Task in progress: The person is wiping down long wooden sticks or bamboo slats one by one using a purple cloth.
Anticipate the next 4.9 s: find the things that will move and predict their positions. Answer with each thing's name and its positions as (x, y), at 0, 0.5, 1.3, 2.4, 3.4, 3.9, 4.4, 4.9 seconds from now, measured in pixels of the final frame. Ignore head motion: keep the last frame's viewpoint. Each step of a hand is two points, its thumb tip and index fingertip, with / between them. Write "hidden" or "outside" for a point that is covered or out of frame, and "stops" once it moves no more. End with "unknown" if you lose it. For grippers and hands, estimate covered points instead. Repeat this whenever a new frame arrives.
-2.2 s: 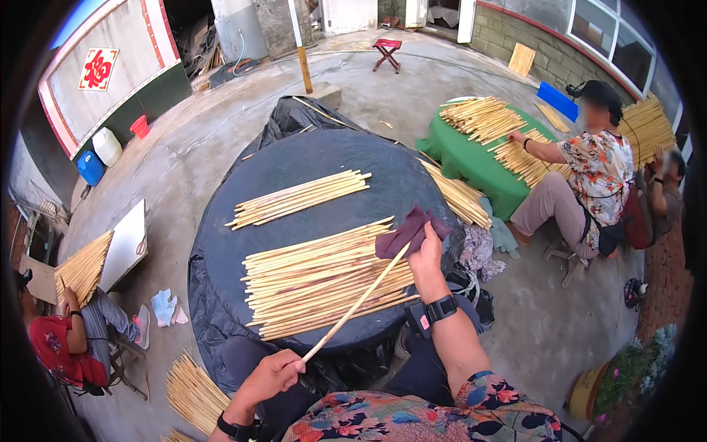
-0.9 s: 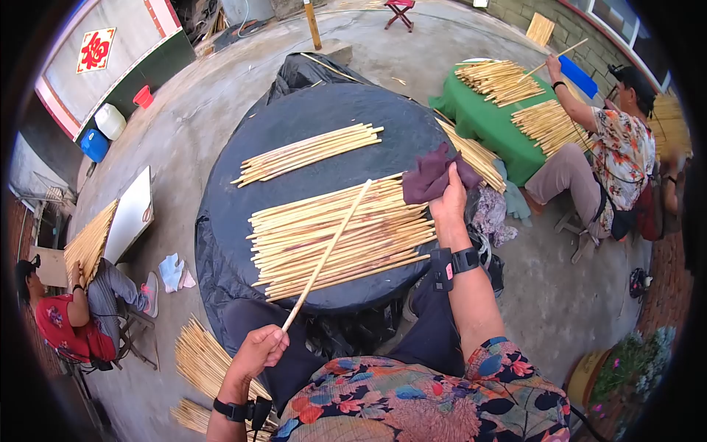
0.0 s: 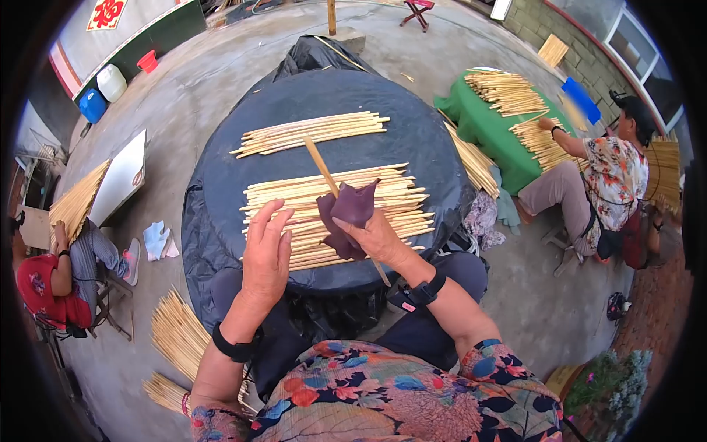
purple cloth: (347, 214) (320, 247) (395, 227) (340, 238) (408, 194) (345, 250) (398, 210) (397, 208)
long pale wooden stick: (344, 206) (297, 255) (307, 275) (362, 198) (334, 226) (381, 211) (355, 256) (343, 220)
left hand: (285, 232)/(290, 210) (262, 270)/(257, 269) (243, 316)/(235, 311) (335, 250)/(339, 264) (289, 308)/(287, 308) (340, 275)/(332, 276) (308, 311)/(301, 311) (301, 293)/(303, 292)
right hand: (336, 220)/(338, 212) (331, 247)/(328, 240) (403, 222)/(396, 218) (340, 224)/(334, 219) (440, 166)/(415, 161) (354, 235)/(346, 231) (412, 178)/(404, 175) (438, 179)/(413, 173)

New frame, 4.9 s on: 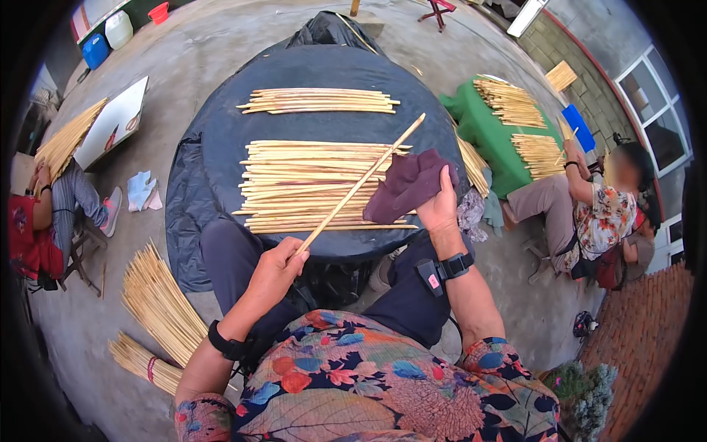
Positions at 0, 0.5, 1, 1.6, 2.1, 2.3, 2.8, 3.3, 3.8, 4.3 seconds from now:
purple cloth: (405, 185) (397, 182) (362, 213) (384, 189) (383, 185) (403, 183) (367, 201) (425, 171) (379, 160) (350, 191)
long pale wooden stick: (359, 185) (395, 185) (385, 182) (381, 194) (376, 204) (360, 215) (379, 195) (332, 186) (374, 139) (306, 182)
left hand: (305, 252)/(306, 252) (333, 251)/(325, 247) (341, 237)/(339, 246) (330, 252)/(326, 259) (318, 257)/(309, 259) (301, 268)/(291, 268) (326, 249)/(318, 252) (276, 260)/(283, 275) (333, 233)/(333, 230) (246, 156)/(265, 170)
right hand: (449, 164)/(426, 155) (430, 163)/(410, 155) (368, 195)/(363, 190) (397, 165)/(387, 164) (412, 161)/(403, 159) (422, 159)/(413, 158) (388, 178)/(380, 172) (454, 154)/(444, 151) (369, 155)/(364, 146) (358, 194)/(357, 183)

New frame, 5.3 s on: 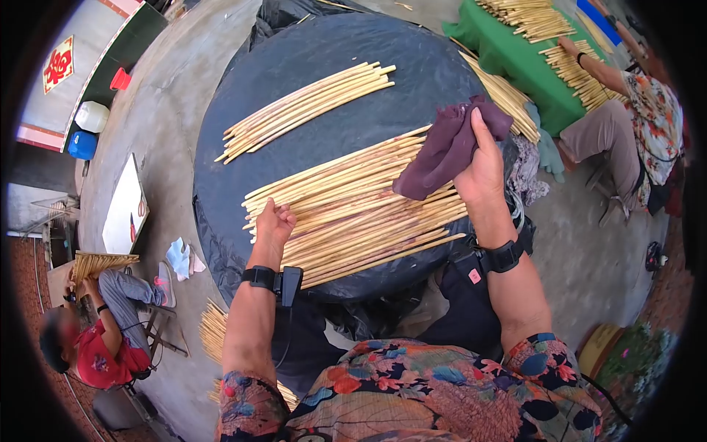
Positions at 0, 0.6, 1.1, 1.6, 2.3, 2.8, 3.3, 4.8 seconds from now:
purple cloth: (445, 148) (409, 161) (399, 160) (396, 161) (362, 220) (415, 167) (462, 145) (424, 154)
long pale wooden stick: hidden (315, 101) (321, 98) (325, 108) (395, 242) (432, 300) (393, 415) (392, 323)
left hand: (267, 194)/(278, 201) (269, 156)/(267, 151) (268, 147)/(267, 141) (265, 164)/(261, 162) (344, 255)/(343, 244) (338, 325)/(339, 320) (288, 370)/(286, 365) (315, 353)/(320, 350)
right hand: (478, 111)/(465, 106) (424, 124)/(411, 127) (408, 134)/(395, 135) (413, 129)/(394, 134) (351, 205)/(345, 203) (440, 124)/(435, 125) (506, 118)/(478, 105) (447, 114)/(442, 113)

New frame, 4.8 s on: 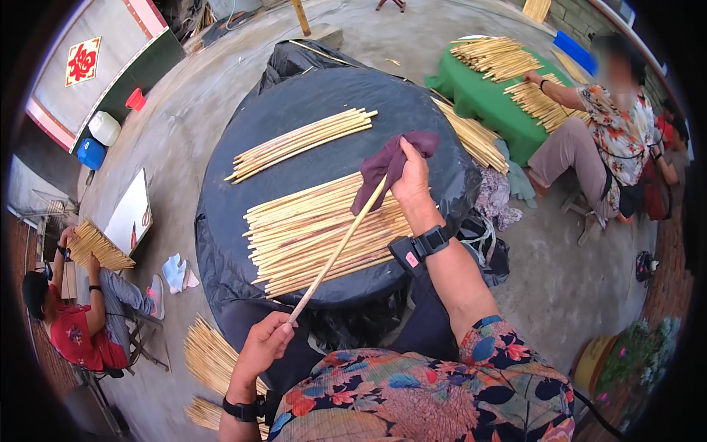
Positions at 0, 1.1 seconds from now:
purple cloth: (388, 167) (332, 214)
long pale wooden stick: (347, 236) (352, 169)
left hand: (293, 323)/(298, 324) (321, 246)/(332, 256)
right hand: (403, 136)/(400, 136) (344, 191)/(325, 193)

